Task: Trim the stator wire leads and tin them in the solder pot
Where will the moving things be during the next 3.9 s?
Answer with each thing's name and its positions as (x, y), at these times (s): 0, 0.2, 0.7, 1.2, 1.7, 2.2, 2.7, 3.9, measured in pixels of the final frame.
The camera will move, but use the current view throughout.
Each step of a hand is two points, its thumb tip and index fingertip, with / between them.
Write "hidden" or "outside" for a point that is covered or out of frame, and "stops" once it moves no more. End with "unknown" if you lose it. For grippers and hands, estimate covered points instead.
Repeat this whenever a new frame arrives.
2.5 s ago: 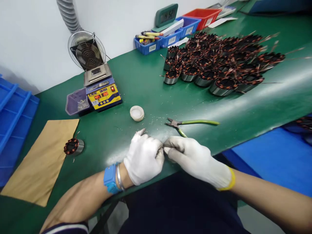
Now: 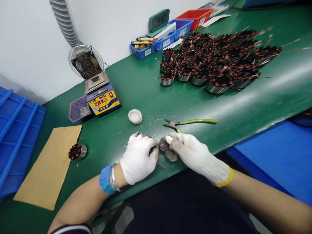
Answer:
left hand: (154, 147)/(157, 150) (153, 147)/(155, 151) (154, 148)/(156, 153) (156, 151)/(156, 156) (156, 151)/(156, 157) (156, 151)/(157, 157) (157, 151)/(158, 157) (155, 161)/(159, 159)
right hand: (161, 141)/(164, 149) (160, 149)/(161, 149) (166, 151)/(161, 148) (167, 151)/(160, 149) (167, 152)/(162, 152) (169, 151)/(162, 151) (170, 150)/(163, 149) (165, 162)/(166, 164)

